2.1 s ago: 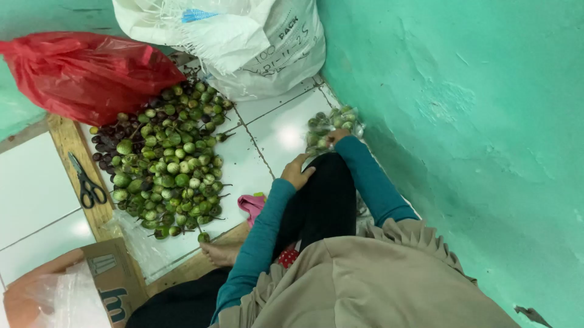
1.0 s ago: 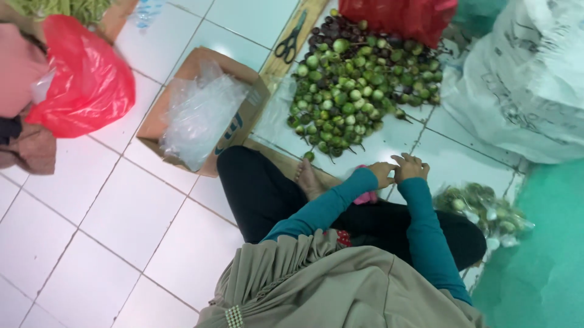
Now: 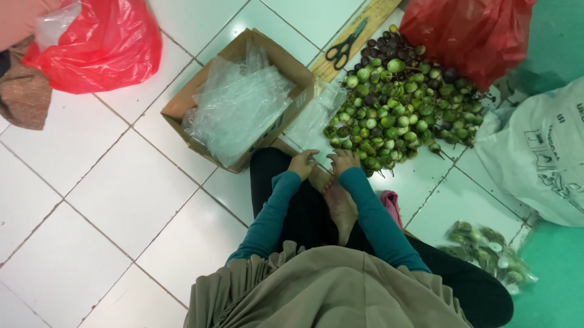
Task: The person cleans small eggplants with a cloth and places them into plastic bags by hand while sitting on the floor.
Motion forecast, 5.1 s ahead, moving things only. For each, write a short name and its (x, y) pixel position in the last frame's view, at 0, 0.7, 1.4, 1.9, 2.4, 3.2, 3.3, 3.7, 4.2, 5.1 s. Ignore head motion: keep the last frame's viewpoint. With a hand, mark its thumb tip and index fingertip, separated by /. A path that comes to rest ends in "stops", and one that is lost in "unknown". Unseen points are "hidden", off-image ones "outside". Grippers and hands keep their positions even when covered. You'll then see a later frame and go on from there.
pink cloth: (391, 206) (377, 203) (373, 211) (371, 203) (384, 215) (419, 213) (418, 216) (384, 215) (387, 214) (412, 206)
small green eggplant: (342, 163) (342, 163) (344, 168) (357, 200) (365, 202) (382, 204) (381, 201) hidden hidden (383, 210)
left hand: (315, 162)/(318, 151) (323, 163)/(325, 156) (346, 171)/(346, 160) (366, 209)/(362, 198) (380, 211)/(379, 211) (378, 202)/(384, 208) (380, 196)/(385, 191) (381, 196)/(382, 200) (372, 202)/(374, 202) (385, 214)/(384, 197)
right hand: (331, 162)/(328, 157) (378, 194)/(392, 189) (377, 206)/(380, 202) (379, 195)/(374, 188) (385, 210)/(387, 197) (439, 204)/(415, 202) (423, 204)/(414, 186) (380, 206)/(390, 196) (388, 206)/(386, 193) (427, 195)/(422, 185)

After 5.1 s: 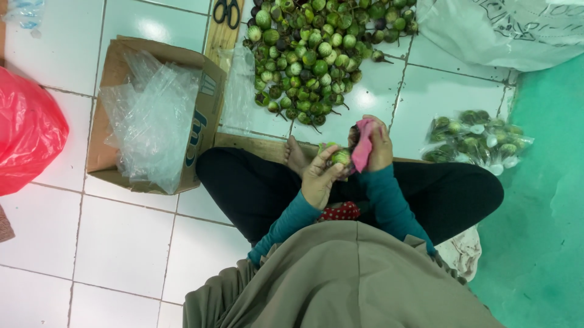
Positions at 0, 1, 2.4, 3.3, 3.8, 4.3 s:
pink cloth: (362, 144) (331, 166) (305, 160) (313, 167) (322, 171) (321, 173)
small green eggplant: (340, 159) hidden (289, 150) (298, 152) (304, 157) (308, 156)
clear plastic bag: (238, 89) (238, 89) (254, 97) (282, 134) (297, 137) (292, 141)
left hand: (341, 164)/(336, 145) (329, 171)/(306, 141) (250, 129)/(250, 130) (285, 153)/(277, 157) (292, 154)/(284, 147) (298, 154)/(299, 148)
right hand: (373, 125)/(365, 116) (322, 147)/(322, 145) (288, 148)/(293, 139) (297, 148)/(301, 139) (310, 150)/(311, 146) (310, 154)/(313, 136)

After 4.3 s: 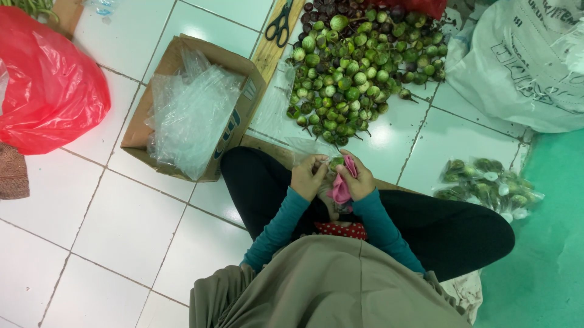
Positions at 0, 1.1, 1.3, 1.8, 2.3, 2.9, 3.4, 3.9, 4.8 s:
pink cloth: (343, 184) (333, 183) (342, 178) (381, 155) (383, 148) (390, 143) (395, 143) (380, 151) (357, 167)
small green eggplant: (336, 164) (319, 163) (307, 156) (300, 139) stops
clear plastic bag: (315, 155) (317, 163) (307, 156) (294, 101) stops
pale green striped eggplant: hidden hidden hidden hidden hidden hidden hidden (367, 113) (340, 165)
left hand: (325, 163)/(326, 158) (312, 164)/(313, 160) (296, 152)/(297, 149) (273, 134)/(259, 120) (331, 118)/(335, 108) (371, 72)/(382, 59) (381, 61)/(389, 56) (369, 122)/(359, 103) (344, 173)/(349, 150)
right hand: (337, 164)/(342, 149) (326, 163)/(334, 159) (336, 159)/(339, 149) (386, 150)/(410, 141) (379, 149)/(396, 139) (387, 145)/(405, 134) (394, 145)/(414, 134) (378, 149)/(390, 142) (354, 158)/(349, 164)

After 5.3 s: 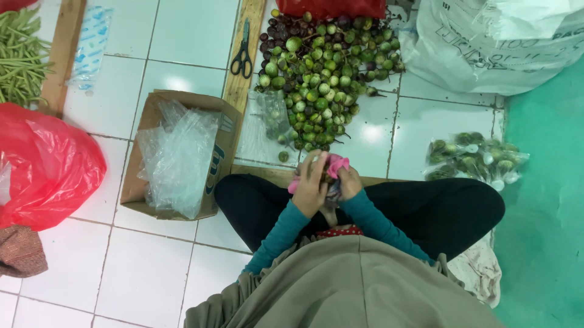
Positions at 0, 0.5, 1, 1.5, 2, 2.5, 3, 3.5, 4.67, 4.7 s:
pink cloth: (334, 169) (335, 166) (335, 168) (366, 162) (352, 160) (339, 171) (339, 172) (348, 171) stops
pale green striped eggplant: (325, 171) (320, 168) (322, 174) (326, 172) (345, 177) (344, 177) (342, 177) (341, 177) (328, 183) (327, 184)
left hand: (324, 177)/(325, 152) (324, 176)/(314, 166) (332, 181)/(321, 162) (334, 179)/(314, 149) (352, 183)/(333, 149) (339, 180)/(318, 150) (337, 179)/(325, 152) (334, 178)/(331, 164) (335, 187)/(308, 156) (333, 187)/(305, 157)
right hand: (335, 165)/(330, 173) (341, 161)/(337, 171) (327, 167)/(327, 166) (384, 145)/(379, 151) (354, 156)/(346, 157) (336, 168)/(330, 157) (334, 171)/(336, 156) (352, 170)/(345, 175) (352, 164)/(353, 161) (357, 163)/(358, 160)

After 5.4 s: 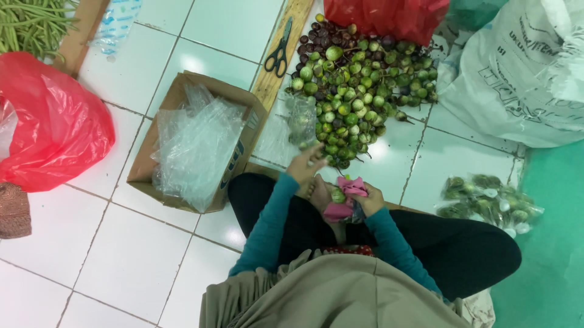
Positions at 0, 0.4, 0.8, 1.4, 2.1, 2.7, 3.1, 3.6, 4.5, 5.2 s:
pink cloth: (347, 196) (356, 202) (348, 180) (315, 172) (371, 202) (372, 202) (372, 210) (379, 204) (363, 185) (361, 193)
clear plastic bag: (301, 121) (304, 130) (310, 152) (299, 170) (274, 148) (276, 116) (274, 124) stops
pale green striped eggplant: (338, 195) (347, 198) (337, 169) (311, 168) (279, 166) (280, 150) (280, 139) stops
small whitish-green eggplant: hidden hidden hidden hidden hidden hidden hidden (328, 126) (354, 190) (362, 202)
left hand: (324, 160)/(321, 143) (295, 111)/(298, 102) (307, 161)/(306, 161) (307, 177)/(300, 179) (270, 154)/(270, 153) (289, 125)/(291, 117) (323, 126)/(333, 114) (332, 129)/(324, 120) (358, 193)/(350, 176) (361, 205)/(369, 185)
right hand: (347, 193)/(350, 186) (355, 198)/(360, 190) (343, 171)/(348, 162) (314, 173)/(311, 160) (385, 194)/(388, 187) (384, 195)/(387, 188) (385, 215)/(388, 208) (406, 196)/(406, 197) (355, 181)/(357, 176) (367, 185)/(356, 186)

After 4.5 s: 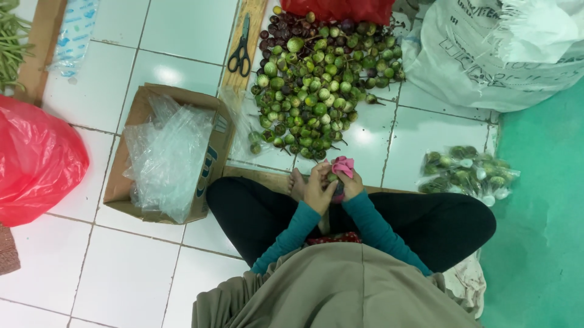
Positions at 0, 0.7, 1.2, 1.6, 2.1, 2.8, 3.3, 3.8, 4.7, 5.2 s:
pink cloth: (342, 170) (341, 179) (353, 174) (349, 175) (332, 180) (333, 178) (341, 179) (359, 182) (358, 192) (345, 188)
small whitish-green eggplant: (331, 177) (340, 188) (339, 179) (343, 184) hidden hidden hidden hidden (341, 193) (330, 190)
left hand: (336, 180)/(326, 164) (340, 191)/(344, 170) (338, 187)/(332, 159) (345, 189)/(340, 159) (331, 192)/(325, 159) (327, 183)/(323, 156) (334, 184)/(338, 158) (349, 191)/(338, 159) (335, 189)/(337, 175) (328, 193)/(326, 183)
right hand: (333, 168)/(335, 162) (345, 171)/(335, 173) (364, 165)/(360, 160) (347, 176)/(345, 172) (330, 176)/(330, 167) (330, 172)/(325, 168) (339, 178)/(336, 173) (353, 182)/(342, 179) (357, 187)/(355, 182) (342, 185)/(340, 185)

